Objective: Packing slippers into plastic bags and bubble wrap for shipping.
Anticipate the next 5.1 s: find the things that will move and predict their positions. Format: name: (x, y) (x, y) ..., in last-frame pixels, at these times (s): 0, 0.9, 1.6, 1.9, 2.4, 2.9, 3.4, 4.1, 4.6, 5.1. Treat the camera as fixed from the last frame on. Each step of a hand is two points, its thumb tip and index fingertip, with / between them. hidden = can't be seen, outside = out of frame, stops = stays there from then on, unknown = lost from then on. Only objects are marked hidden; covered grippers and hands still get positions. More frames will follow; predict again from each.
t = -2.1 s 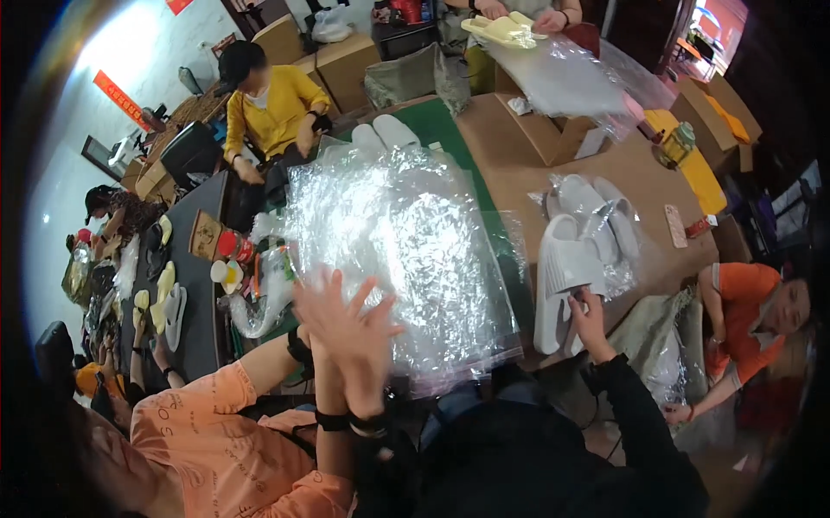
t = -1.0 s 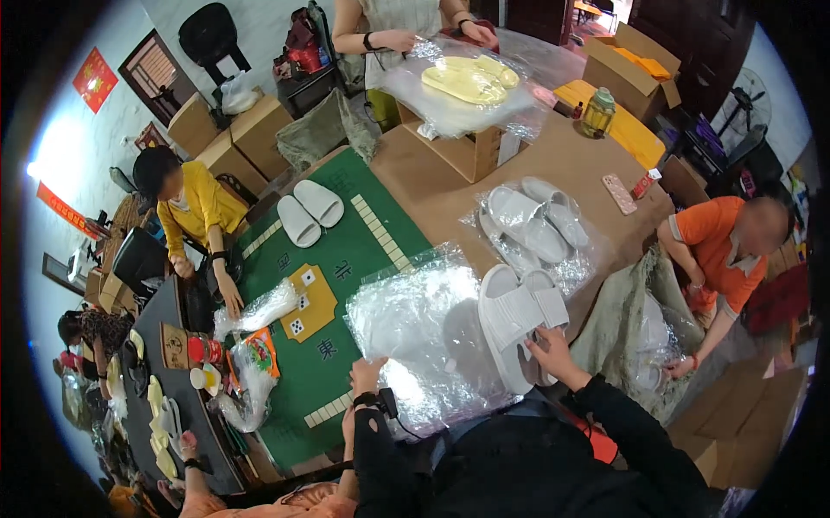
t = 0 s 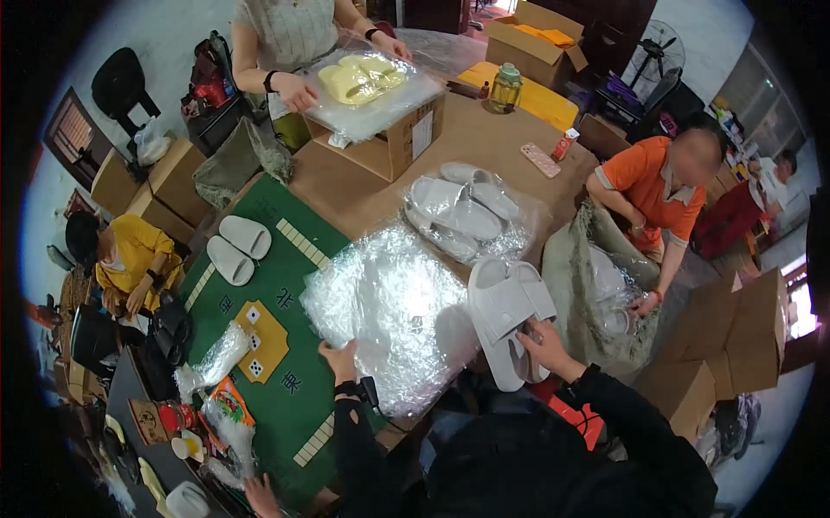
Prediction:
pair of white slippers: (511, 319) (478, 354) (498, 370) (500, 363) (497, 362) (517, 346) (506, 358) (485, 329) (493, 348) (489, 352)
stack of clear plastic bags: (392, 317) (386, 302) stops
left hand: (360, 339)/(337, 334) (420, 364)/(417, 353) (428, 374)/(417, 355) (426, 373)/(421, 364) (413, 344)/(406, 343) (447, 363)/(429, 341) (417, 361)/(412, 350) (448, 346)/(449, 327) (430, 346)/(431, 329) (428, 347)/(431, 327)
right hand: (520, 338)/(525, 324) (503, 359)/(492, 349) (513, 362)/(510, 363) (516, 356)/(511, 357) (519, 358)/(505, 356) (534, 344)/(529, 345) (515, 359)/(512, 360) (485, 347)/(475, 339) (498, 353)/(489, 348) (491, 361)/(484, 352)

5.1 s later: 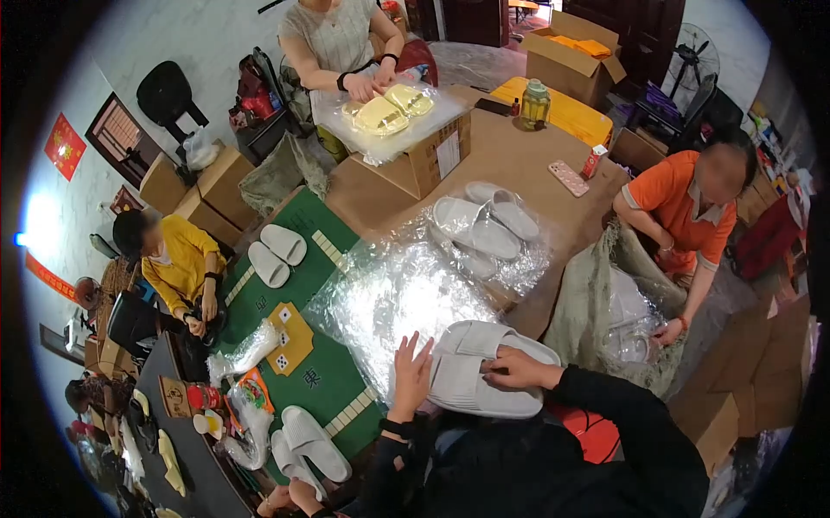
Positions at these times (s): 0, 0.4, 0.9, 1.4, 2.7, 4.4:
pair of white slippers: (490, 369) (482, 344) (454, 320) (435, 354) (499, 293) (424, 322)
clear plastic bag: (399, 304) (428, 310) (442, 289) (412, 343) (501, 294) (424, 325)
left hand: (430, 359)/(434, 341) (448, 369)/(453, 348) (478, 364)/(492, 344) (442, 345)/(441, 330) (443, 335)/(426, 319) (440, 391)/(433, 385)
right hand: (491, 378)/(485, 369) (486, 367)/(482, 355) (471, 347)/(469, 325) (469, 347)/(452, 328) (586, 303)/(574, 284) (496, 283)/(513, 251)

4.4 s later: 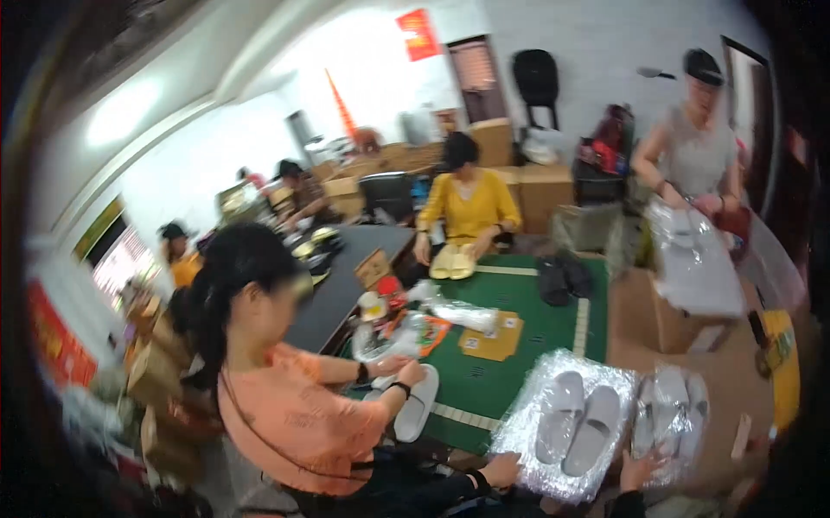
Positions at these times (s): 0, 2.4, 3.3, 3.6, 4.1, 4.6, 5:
bunch of bagged white slippers: (669, 417) outside hidden hidden outside stops
left hand: (517, 470)/(519, 463) outside outside outside outside outside outside

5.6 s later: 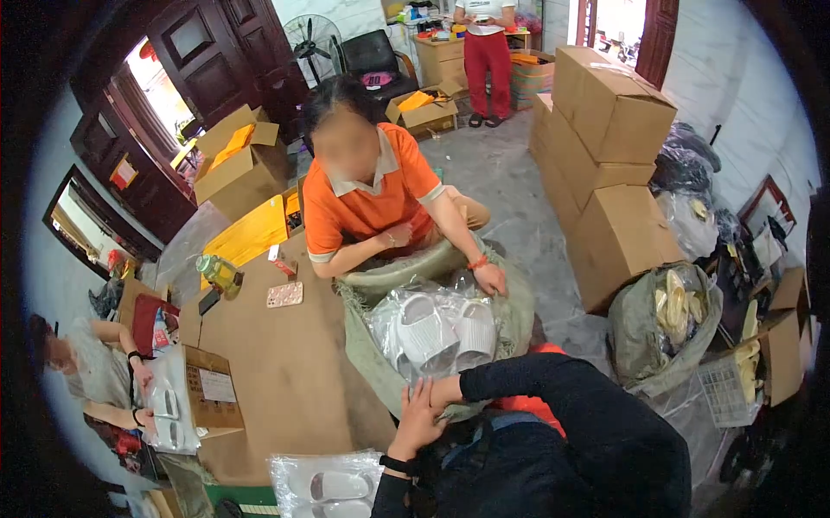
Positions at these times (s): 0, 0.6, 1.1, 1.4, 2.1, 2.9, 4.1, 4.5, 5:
pair of white slippers: (331, 495) (331, 495) (331, 495) (331, 495) (314, 445) (442, 310) (442, 333) stops
clear plastic bag: (329, 491) (329, 491) (329, 491) (329, 491) (320, 450) (446, 312) (442, 333) stops
clear plastic bag: hidden hidden hidden hidden (320, 498) (315, 405) (338, 483) stops
left hand: (445, 419)/(442, 408) (441, 407)/(444, 399) (433, 401)/(420, 391) (356, 499)/outside (339, 499)/(334, 496) (357, 419)/(341, 410) outside outside outside
right hand: (432, 418)/(433, 410) (484, 359)/(483, 353) (459, 404)/(449, 386) (441, 396)/(434, 376) (351, 443)/(351, 437) (483, 329)/(478, 327) (379, 504)/(357, 499) (383, 509)/(360, 507) (355, 464)/(352, 461)

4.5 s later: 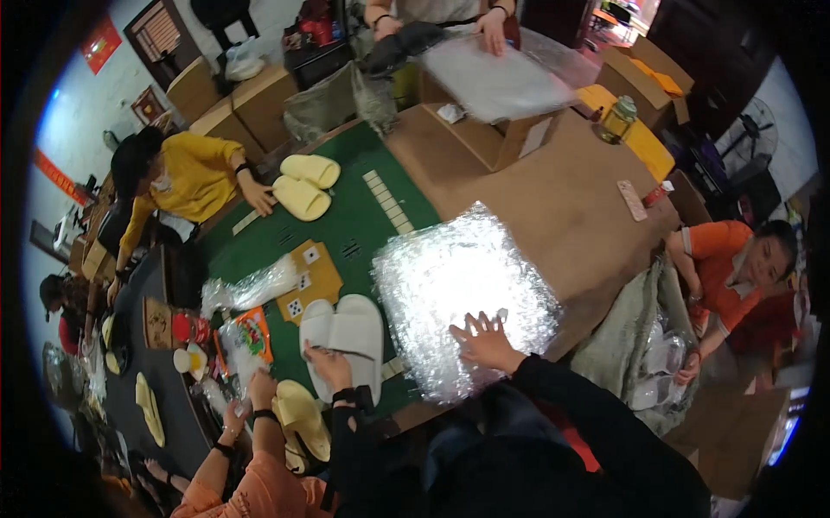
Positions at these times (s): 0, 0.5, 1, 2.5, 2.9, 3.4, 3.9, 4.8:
pair of white slippers: (342, 344) (477, 305) (507, 301) (539, 335) (525, 294) (541, 284) (571, 255) (569, 242)
clear plastic bag: (464, 295) (464, 295) (445, 298) (474, 297) (502, 286) (529, 282) (567, 259) (572, 250)
left hand: (334, 352)/(305, 342) (462, 318)/(446, 299) (477, 379)/(472, 360) (517, 352)/(524, 337) (554, 373)/(566, 360) (510, 361)/(493, 326) (512, 361)/(508, 331) (464, 369)/(448, 348)
right hand: (464, 353)/(456, 327) (528, 318)/(525, 312) (492, 330)/(488, 319) (529, 362)/(525, 348) (524, 324)/(524, 311) (548, 297)/(551, 289) (577, 269)/(574, 252) (478, 355)/(472, 332)

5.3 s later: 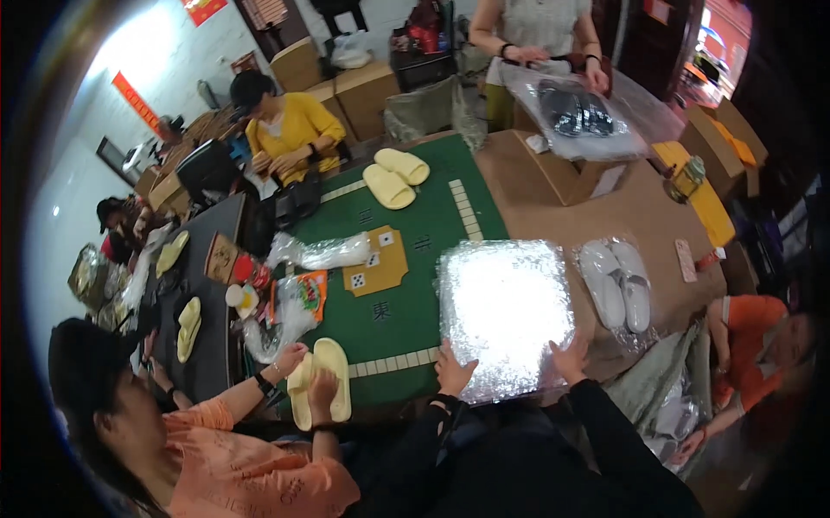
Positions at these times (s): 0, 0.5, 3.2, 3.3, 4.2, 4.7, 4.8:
stack of clear plastic bags: (506, 320) (494, 321) (676, 397) stops
left hand: (478, 363)/(445, 338) (476, 365)/(461, 348) (500, 386)/(506, 381) (496, 385)/(502, 379) (454, 367)/(452, 358) (477, 370)/(475, 359) (478, 371)/(476, 359)
right hand: (551, 345)/(577, 330) (539, 342)/(547, 326) unknown

